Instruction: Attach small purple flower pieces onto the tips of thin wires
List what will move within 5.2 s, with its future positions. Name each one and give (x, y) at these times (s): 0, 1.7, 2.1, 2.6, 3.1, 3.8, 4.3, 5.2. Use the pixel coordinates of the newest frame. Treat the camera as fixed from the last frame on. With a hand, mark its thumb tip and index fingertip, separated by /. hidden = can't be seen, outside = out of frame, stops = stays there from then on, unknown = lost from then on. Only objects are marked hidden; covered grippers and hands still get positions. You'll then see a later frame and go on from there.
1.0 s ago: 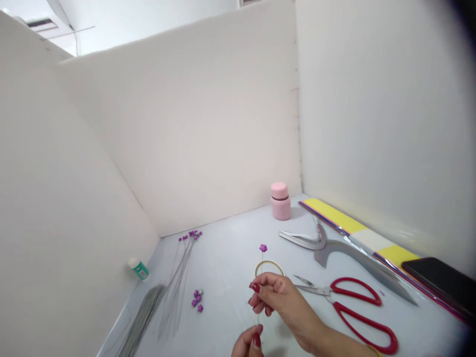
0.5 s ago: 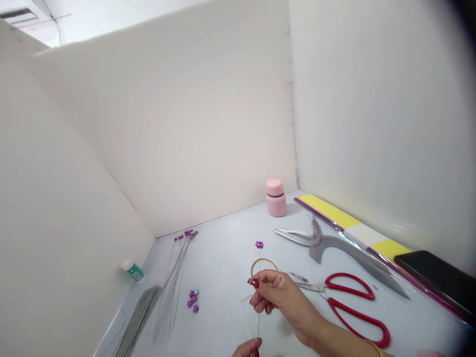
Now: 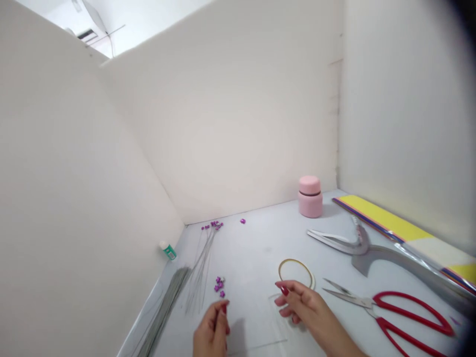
thin wire with purple flower tip: (230, 268) (213, 256) (222, 258) (215, 258) (210, 254) (194, 253) (194, 260) (302, 273)
left hand: (218, 300)/(221, 298) (200, 287)/(202, 283) (203, 289)/(205, 285) (200, 288)/(201, 284) (197, 289)/(197, 283) (189, 276)/(192, 272) (189, 277)/(192, 276) (221, 302)/(223, 291)

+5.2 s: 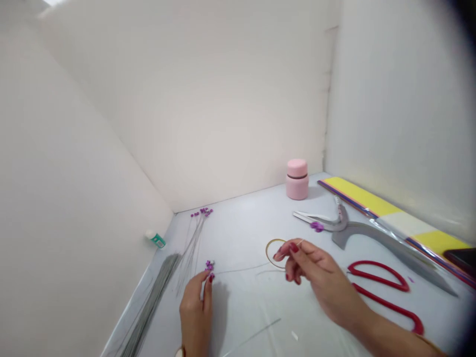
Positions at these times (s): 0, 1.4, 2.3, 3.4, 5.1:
thin wire with purple flower tip: (286, 253) (264, 295) (263, 284) (250, 301) (258, 263)
small purple flower piece: (210, 276) (240, 266) (215, 249) hidden (212, 292)
left hand: (210, 285)/(212, 274) (237, 276)/(236, 268) (214, 259)/(216, 252) (227, 276)/(229, 271) unknown
right hand: (290, 245)/(282, 256) (275, 286)/(259, 286) (270, 283)/(256, 288) (258, 294)/(248, 302) (258, 263)/(252, 264)

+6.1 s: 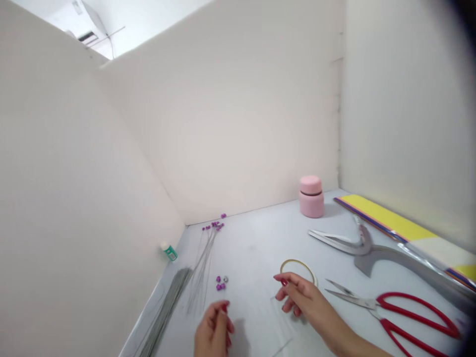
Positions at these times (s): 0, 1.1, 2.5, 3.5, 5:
thin wire with purple flower tip: (223, 268) (195, 273) (193, 267) stops
small purple flower piece: (225, 312) (225, 312) (225, 312) (224, 313) (279, 322)
thin bare wire: (281, 349) (281, 349) (310, 290) outside outside
left hand: (225, 306)/(229, 305) (202, 293)/(205, 287) (292, 341)/(306, 355) (229, 312)/(231, 307) (281, 325)/(277, 316)
right hand: (282, 281)/(276, 280) (281, 295)/(275, 301) (323, 243)/(321, 250) (286, 300)/(282, 310) (279, 315)/(278, 323)

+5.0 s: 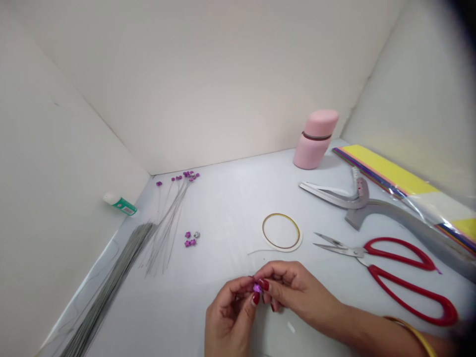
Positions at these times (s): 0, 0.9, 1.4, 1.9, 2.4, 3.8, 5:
small purple flower piece: (257, 289) (259, 291) (243, 280) (248, 284) (251, 285) (251, 286) (254, 290)
thin roll of tape: (282, 232) (282, 232) (282, 232) (273, 246) stops
left hand: (260, 293)/(255, 280) (259, 294)/(262, 283) (244, 280)/(243, 273) (246, 283)/(252, 278) (249, 284)/(253, 278) (249, 284)/(254, 278) (258, 292)/(260, 285)
right hand: (259, 283)/(255, 287) (259, 281)/(259, 286) (256, 250)/(254, 258) (258, 283)/(259, 288) stops

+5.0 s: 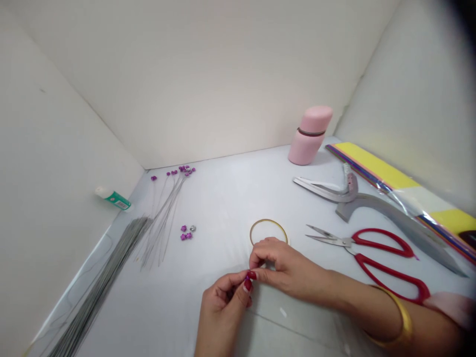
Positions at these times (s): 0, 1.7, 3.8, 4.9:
small purple flower piece: (248, 279) (235, 269) (246, 282) (263, 292)
red-handled scissors: (359, 249) (316, 310) (303, 276) (302, 270)
left hand: (253, 280)/(255, 273) (236, 270)/(232, 266) (249, 285)/(245, 276) (266, 293)/(263, 287)
right hand: (252, 272)/(255, 279) (330, 323)/(306, 315) (306, 282)/(294, 284) (266, 292)/(270, 298)

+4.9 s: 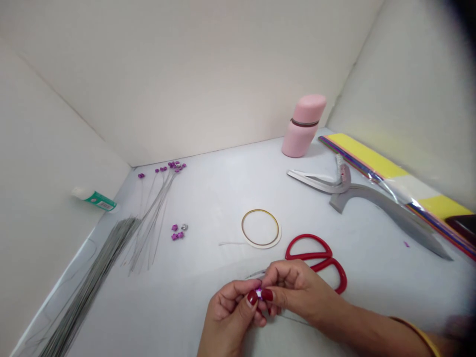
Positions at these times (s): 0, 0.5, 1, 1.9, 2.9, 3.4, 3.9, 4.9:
small purple flower piece: (259, 292) (260, 293) (259, 293) (260, 289) (261, 307) outside outside (262, 290)
left hand: (262, 293)/(259, 287) (261, 291)/(261, 290) (260, 292)/(259, 287) (261, 292)/(259, 288) (256, 296)/(262, 291) (213, 267)/(215, 261) (221, 273)/(225, 266) (263, 298)/(258, 287)
right hand: (261, 293)/(266, 298) (262, 292)/(265, 299) (262, 294)/(265, 300) (264, 293)/(262, 296) (260, 289)/(261, 293) (258, 314)/(253, 309) outside (268, 292)/(260, 288)

